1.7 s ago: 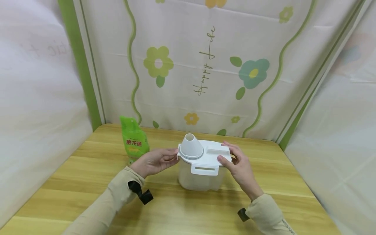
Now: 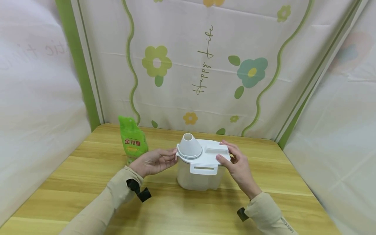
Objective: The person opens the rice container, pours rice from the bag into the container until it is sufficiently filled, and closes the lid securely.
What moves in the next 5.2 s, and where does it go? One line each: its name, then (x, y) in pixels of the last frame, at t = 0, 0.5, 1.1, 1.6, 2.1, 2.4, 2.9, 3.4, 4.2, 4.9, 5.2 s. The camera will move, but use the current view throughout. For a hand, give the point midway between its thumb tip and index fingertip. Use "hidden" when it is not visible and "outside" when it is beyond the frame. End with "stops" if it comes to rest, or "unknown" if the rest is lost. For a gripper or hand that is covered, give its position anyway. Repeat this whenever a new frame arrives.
left hand: (176, 152) (175, 151) (175, 149) (176, 149) (176, 148) (176, 148) (183, 145) (189, 148) stops
right hand: (219, 151) (219, 151) (219, 151) (219, 151) (220, 151) (220, 151) (219, 151) (219, 151) (220, 151) (221, 150) (230, 148)

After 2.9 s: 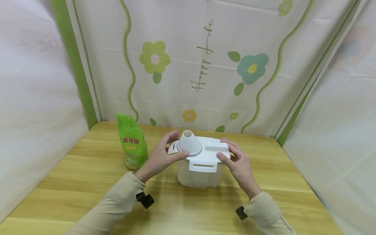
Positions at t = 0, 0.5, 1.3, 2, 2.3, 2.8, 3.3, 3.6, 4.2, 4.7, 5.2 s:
left hand: (182, 143) (189, 146) stops
right hand: (220, 149) (220, 149) (220, 149) (221, 148) (230, 146) (229, 155) stops

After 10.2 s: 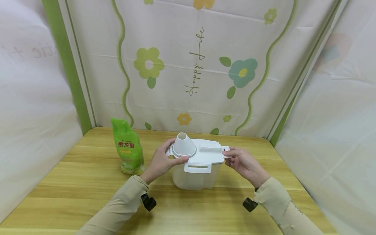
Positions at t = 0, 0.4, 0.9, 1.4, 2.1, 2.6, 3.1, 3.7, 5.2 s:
left hand: (184, 150) (184, 150) (184, 150) (182, 150) (175, 156) (180, 160) stops
right hand: (222, 152) (223, 152) (222, 153) (224, 153) (221, 142) (212, 144) (207, 145) (205, 147) (203, 147)

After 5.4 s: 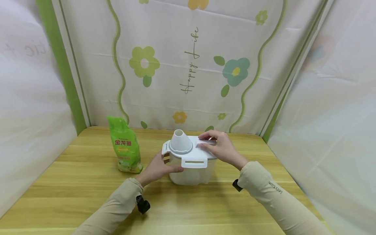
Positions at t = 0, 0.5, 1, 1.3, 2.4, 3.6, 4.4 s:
white container lid with spout: (194, 148) (194, 148) (194, 146) (197, 144) (209, 134) (235, 136) (240, 150)
right hand: (199, 143) (199, 143) (199, 142) (202, 140) (219, 131) (245, 134) (249, 150)

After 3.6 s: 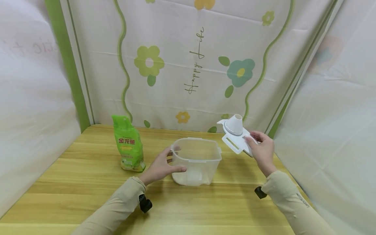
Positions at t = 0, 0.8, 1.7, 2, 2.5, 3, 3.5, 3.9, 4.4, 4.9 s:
white container lid with spout: (240, 137) (244, 152) (245, 161) stops
right hand: (249, 135) (253, 151) (252, 162) (251, 163) (251, 163) (255, 155) (242, 147) (227, 152) (218, 154) (214, 156)

